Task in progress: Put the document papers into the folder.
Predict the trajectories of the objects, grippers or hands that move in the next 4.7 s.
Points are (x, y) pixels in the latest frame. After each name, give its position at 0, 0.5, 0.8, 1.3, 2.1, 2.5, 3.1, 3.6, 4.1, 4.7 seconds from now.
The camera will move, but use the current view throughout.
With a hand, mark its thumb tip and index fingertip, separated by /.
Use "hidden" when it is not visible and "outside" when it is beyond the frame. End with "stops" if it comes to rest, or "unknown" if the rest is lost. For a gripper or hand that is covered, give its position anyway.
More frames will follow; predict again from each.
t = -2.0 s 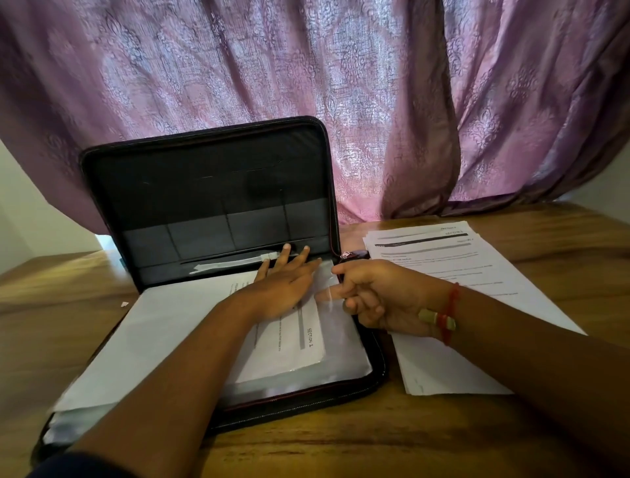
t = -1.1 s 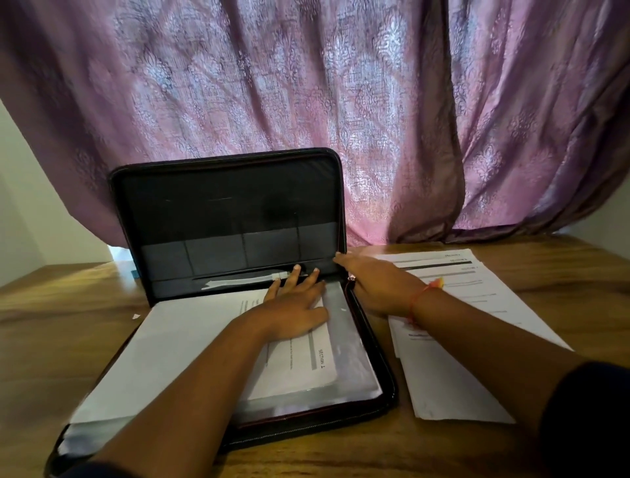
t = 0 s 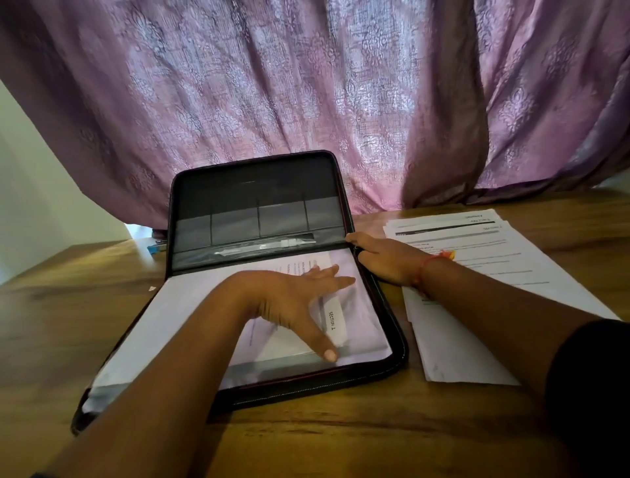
clear plastic sleeve with printed document: (231, 323) (228, 307) (240, 296) (246, 225) (249, 212) (254, 216) (255, 215) (252, 217) (246, 217) (246, 217)
left hand: (331, 352)/(356, 277) (326, 279)/(339, 270) (318, 264)/(326, 260) (299, 157)/(302, 160) (311, 175)/(317, 165) (344, 229)/(326, 204) (329, 235)/(318, 225) (336, 250)/(319, 241) (334, 253)/(320, 248) (334, 252)/(321, 242)
right hand: (358, 250)/(347, 234) (357, 252)/(346, 235) (359, 252)/(346, 235) (357, 252)/(347, 232) (357, 251)/(345, 230) (356, 250)/(344, 228) (356, 251)/(346, 229) (353, 244)/(342, 232) (415, 247)/(423, 234) (414, 240)/(427, 223)

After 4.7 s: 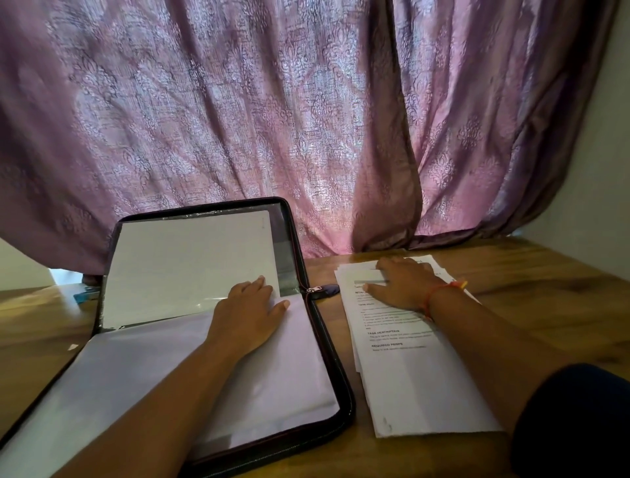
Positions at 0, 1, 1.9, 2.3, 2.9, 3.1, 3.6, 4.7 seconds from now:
printed document with grey header: (426, 335) (365, 229) (318, 239) (325, 277) (329, 293) (329, 294) (330, 290) (370, 295)
left hand: (285, 299)/(273, 288) (292, 292)/(285, 280) (242, 255)/(243, 248) (257, 273)/(262, 265) (258, 277)/(261, 264) (265, 275)/(267, 263) (264, 286)/(271, 273) (263, 285)/(270, 289)
right hand: (362, 285)/(374, 269) (360, 137)/(372, 142) (360, 140)/(373, 144) (376, 212)/(377, 228) (368, 249)/(385, 239) (327, 259)/(335, 215) (333, 252)/(333, 251) (327, 275)/(334, 266)

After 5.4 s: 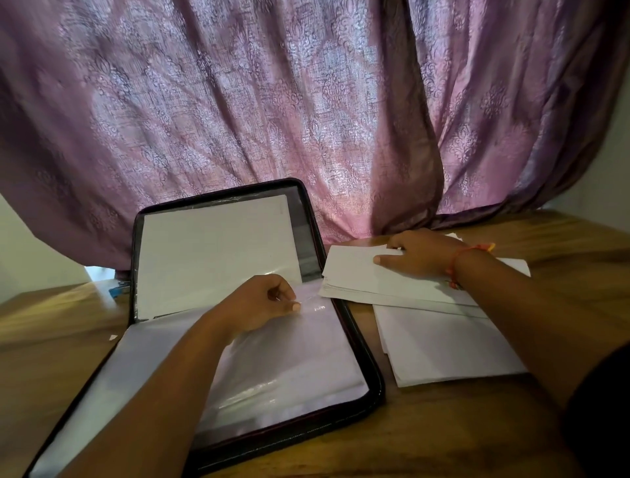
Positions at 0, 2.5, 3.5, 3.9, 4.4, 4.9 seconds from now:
printed document with grey header: (418, 278) (360, 338) (367, 326) stops
left hand: (300, 304)/(294, 300) (299, 291)/(296, 304) (300, 283)/(297, 292) (297, 284)/(298, 285) (299, 297)/(291, 268) (306, 313)/(290, 281)
right hand: (374, 256)/(382, 250) (351, 347)/(338, 318) (324, 299)/(334, 283) (332, 278)/(320, 274) (323, 289)/(323, 273) (372, 271)/(384, 267)

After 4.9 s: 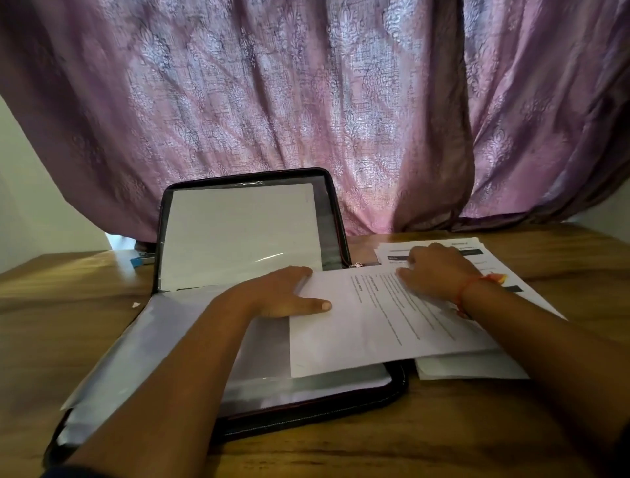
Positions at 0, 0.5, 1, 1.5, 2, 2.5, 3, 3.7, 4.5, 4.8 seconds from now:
black zippered document folder: (252, 283) (252, 283) (252, 283) (252, 283) (252, 283) (252, 283) (252, 283) (262, 281) (257, 277) (267, 278)
clear plastic sleeve: (234, 339) (243, 334) (238, 339) (239, 341) (238, 340) (235, 341) (237, 348) (256, 320) (243, 220) (255, 228)
printed document with grey header: (386, 317) (383, 319) (309, 329) (287, 333) (242, 337) (240, 336) (239, 344) (256, 320) (238, 219) (250, 228)
left hand: (329, 301)/(312, 268) (338, 308)/(313, 274) (330, 308)/(315, 277) (318, 311)/(308, 279) (323, 305)/(312, 278) (326, 330)/(317, 289) (329, 376)/(342, 307) (312, 300)/(294, 303) (288, 165)/(291, 170) (305, 193)/(295, 174)
right hand: (395, 266)/(406, 264) (415, 264)/(423, 265) (373, 274)/(372, 268) (363, 285)/(365, 280) (347, 271)/(342, 279) (353, 279)/(354, 278) (346, 291)/(348, 291) (360, 270)/(355, 264) (353, 278)/(351, 254) (351, 278)/(348, 257)

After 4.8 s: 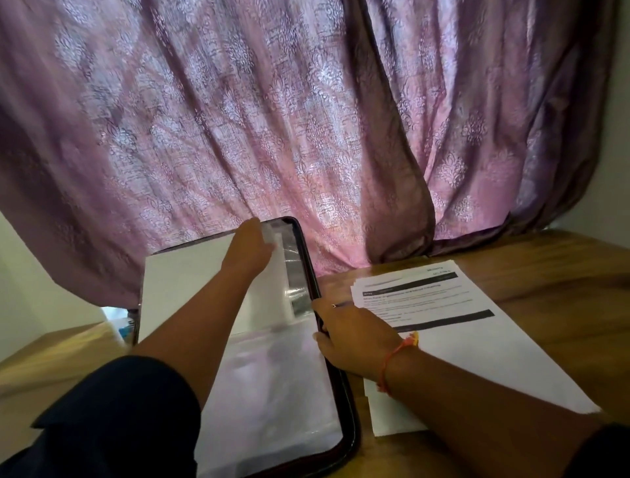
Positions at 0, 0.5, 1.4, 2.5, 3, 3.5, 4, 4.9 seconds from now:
black zippered document folder: (230, 336) (227, 341) (216, 344) stops
clear plastic sleeve: (222, 286) (220, 292) (210, 297) stops
printed document with grey header: (217, 286) (215, 292) (207, 297) stops
printed document with two black bands: (445, 335) (445, 335) (445, 335) (437, 339) (435, 341) (423, 315) (416, 284) (323, 266)
left hand: (269, 243)/(258, 226) (294, 284)/(278, 262) (378, 330)/(365, 320) (375, 328)/(364, 312) (376, 329)/(364, 307) (369, 310)/(353, 288) (362, 306)/(369, 289) (284, 299)/(288, 279)
right hand: (310, 325)/(309, 303) (308, 328)/(309, 311) (417, 299)/(436, 285) (447, 287)/(460, 274) (450, 274)/(450, 270) (435, 247)/(428, 240) (455, 220)/(444, 212) (374, 262)/(368, 247)

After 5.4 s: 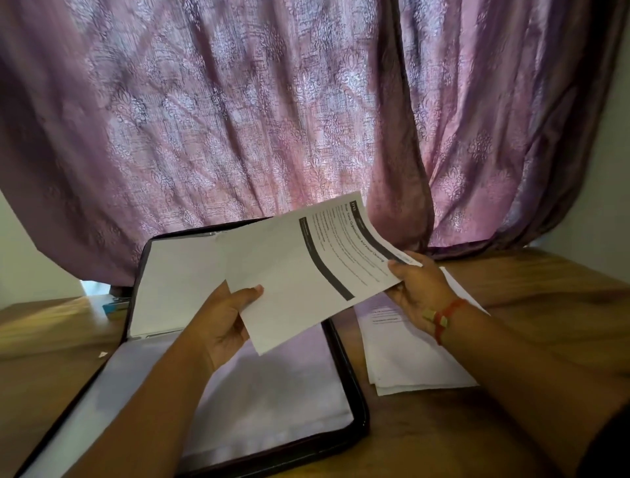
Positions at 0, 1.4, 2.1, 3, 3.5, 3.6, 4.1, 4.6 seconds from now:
printed document with two black bands: (310, 268) (372, 320) (401, 312) (411, 318) (373, 357) (368, 361) (362, 355) (348, 344)
left hand: (263, 290)/(260, 271) (284, 293)/(297, 285) (304, 356)/(295, 339) (269, 324)/(273, 319) (278, 319)/(282, 315) (283, 319)/(285, 316) (289, 329)/(290, 331) (293, 326)/(294, 318)
right hand: (385, 265)/(382, 254) (341, 288)/(348, 281) (362, 290)/(367, 274) (372, 294)/(385, 291) (338, 333)/(353, 331) (334, 346)/(343, 335) (337, 368)/(330, 327) (318, 338)/(315, 307)

